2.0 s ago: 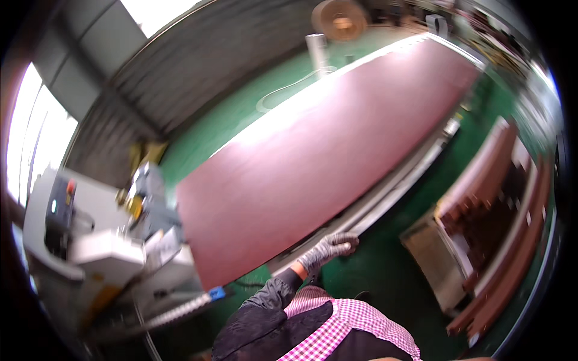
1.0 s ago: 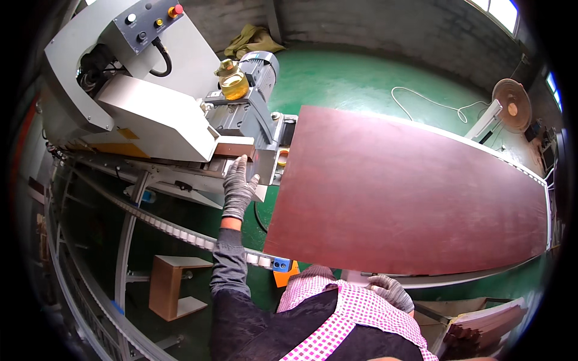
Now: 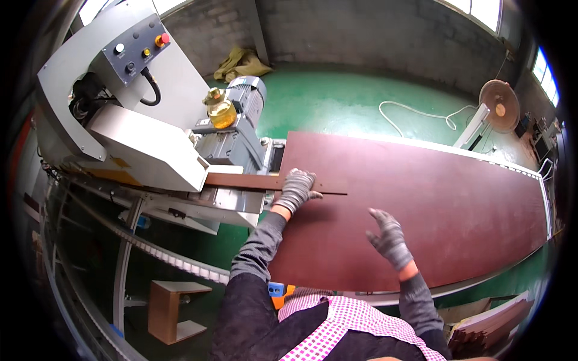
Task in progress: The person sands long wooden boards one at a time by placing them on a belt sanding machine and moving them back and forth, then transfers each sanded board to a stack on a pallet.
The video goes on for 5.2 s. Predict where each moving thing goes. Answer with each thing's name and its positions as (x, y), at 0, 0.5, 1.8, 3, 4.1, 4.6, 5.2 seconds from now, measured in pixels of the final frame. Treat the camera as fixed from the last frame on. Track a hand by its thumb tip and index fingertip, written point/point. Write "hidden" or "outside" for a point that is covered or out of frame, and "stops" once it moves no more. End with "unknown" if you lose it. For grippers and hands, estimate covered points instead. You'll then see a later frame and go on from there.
long brown wooden board: (269, 182) (322, 182) (400, 184) (480, 240) hidden hidden hidden
left hand: (322, 196)/(311, 179) (304, 194)/(303, 170) (330, 193)/(332, 170) (376, 266)/(380, 253) outside outside outside
right hand: (370, 233)/(374, 211) (367, 196)/(365, 184) (386, 187)/(387, 187) (446, 236)/(444, 233) outside outside outside

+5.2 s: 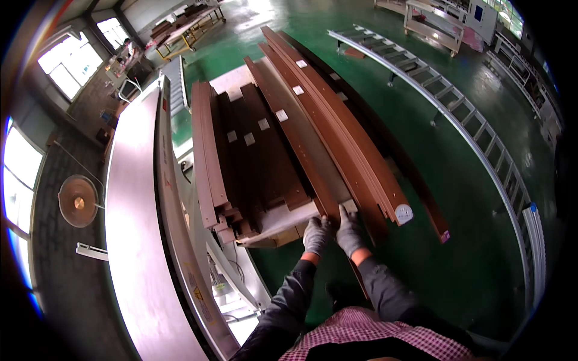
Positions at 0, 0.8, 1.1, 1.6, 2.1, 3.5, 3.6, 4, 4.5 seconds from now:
long brown wooden board: (292, 136) (285, 133) (288, 135) (303, 125) (309, 126) (213, 315) stops
left hand: (326, 217)/(319, 221) (323, 202)/(320, 199) (335, 221)/(332, 217) (342, 196)/(332, 193) (339, 191)/(328, 183) (225, 339)/(220, 333) outside outside outside
right hand: (337, 232)/(342, 205) (326, 211)/(332, 202) (336, 228)/(340, 221) (339, 221)/(351, 206) (357, 234)/(364, 231) (356, 295)/(362, 295) (340, 297)/(345, 297) (270, 352)/(276, 350) outside

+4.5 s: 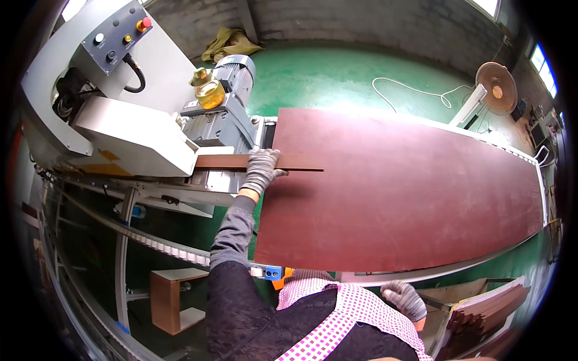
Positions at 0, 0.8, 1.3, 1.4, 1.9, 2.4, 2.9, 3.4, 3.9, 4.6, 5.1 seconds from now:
long brown wooden board: (253, 162) (299, 163) (312, 162) (316, 164) (318, 163) (335, 164) (411, 191) (481, 244) (466, 265) (482, 330) hidden
left hand: (286, 174)/(276, 156) (273, 171)/(272, 148) (292, 168)/(290, 157) (299, 166)/(298, 157) (346, 176)/(346, 155) (263, 169)/(260, 154) (386, 190)/(380, 188) (393, 223)/(376, 227) (382, 262)/(383, 259) (442, 326)/(445, 326) outside
right hand: (386, 293)/(384, 289) (374, 164)/(371, 155) (424, 170)/(421, 161) (425, 174)/(423, 163) (370, 163)/(369, 158) (429, 171)/(427, 167) (436, 229)/(438, 225) (443, 226)/(440, 221) (456, 235)/(453, 233) (369, 359)/(385, 360) outside

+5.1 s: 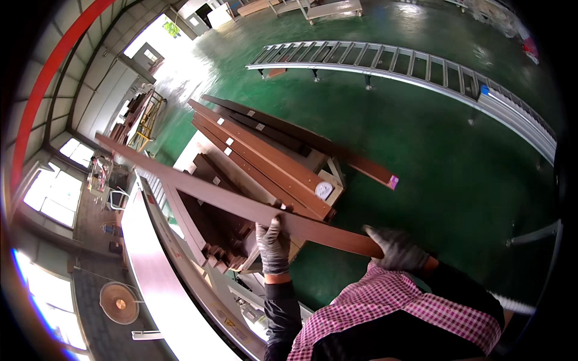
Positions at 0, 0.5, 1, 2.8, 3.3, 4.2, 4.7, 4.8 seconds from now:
long brown wooden board: (230, 202) (288, 134) (284, 138) hidden hidden hidden hidden hidden
left hand: (277, 219)/(270, 207) (344, 172)/(343, 166) (350, 190)/(346, 179) outside outside outside outside outside
right hand: (372, 260)/(366, 226) (414, 232)/(412, 206) (395, 223)/(391, 201) (364, 243)/(364, 239) (315, 308)/(314, 307) (307, 347)/(304, 343) (321, 343)/(321, 340) (317, 343)/(314, 340)

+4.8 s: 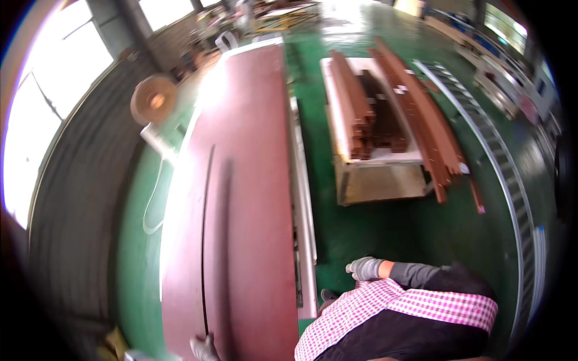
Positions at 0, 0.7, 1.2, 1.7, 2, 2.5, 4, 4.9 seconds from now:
long brown wooden board: (197, 257) (200, 303) (203, 244) (249, 190) (311, 165) (390, 152) (450, 109) (453, 104)
left hand: (213, 335)/(204, 337) (220, 355)/(202, 356) (219, 313)/(208, 318) (252, 190)/(248, 192) (290, 197)/(295, 198) (381, 197)/(378, 191) (424, 169)/(421, 163) (369, 248)/(365, 247)
right hand: (358, 275)/(353, 270) (360, 272)/(356, 270) (333, 283)/(326, 280) (264, 268)/(265, 270) (322, 217)/(329, 212) (405, 298)/(419, 274) (439, 241)/(449, 234) (436, 223)/(447, 217)

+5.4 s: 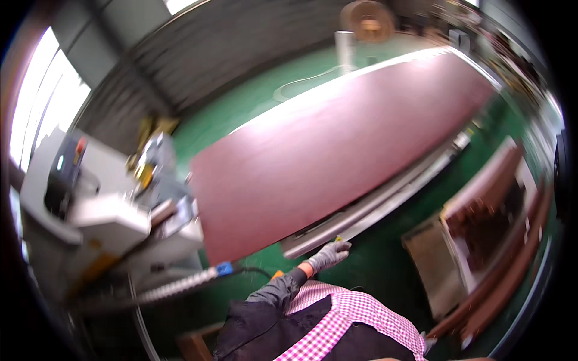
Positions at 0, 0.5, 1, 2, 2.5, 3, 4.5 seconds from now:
long brown wooden board: (163, 214) (163, 214) (185, 206) (216, 184) (230, 171) (219, 181) (262, 156)
left hand: (342, 253)/(343, 245) (199, 221)/(178, 207) (195, 209)/(183, 198) (192, 211)/(180, 198) (230, 185)/(216, 176) (189, 213)/(171, 193) (197, 202)/(192, 191)
right hand: (421, 326)/(429, 328) (369, 275)/(374, 267) (358, 279)/(365, 272) (346, 274)/(355, 265) (343, 278)/(352, 269) (344, 279)/(352, 271) (330, 290)/(340, 282)

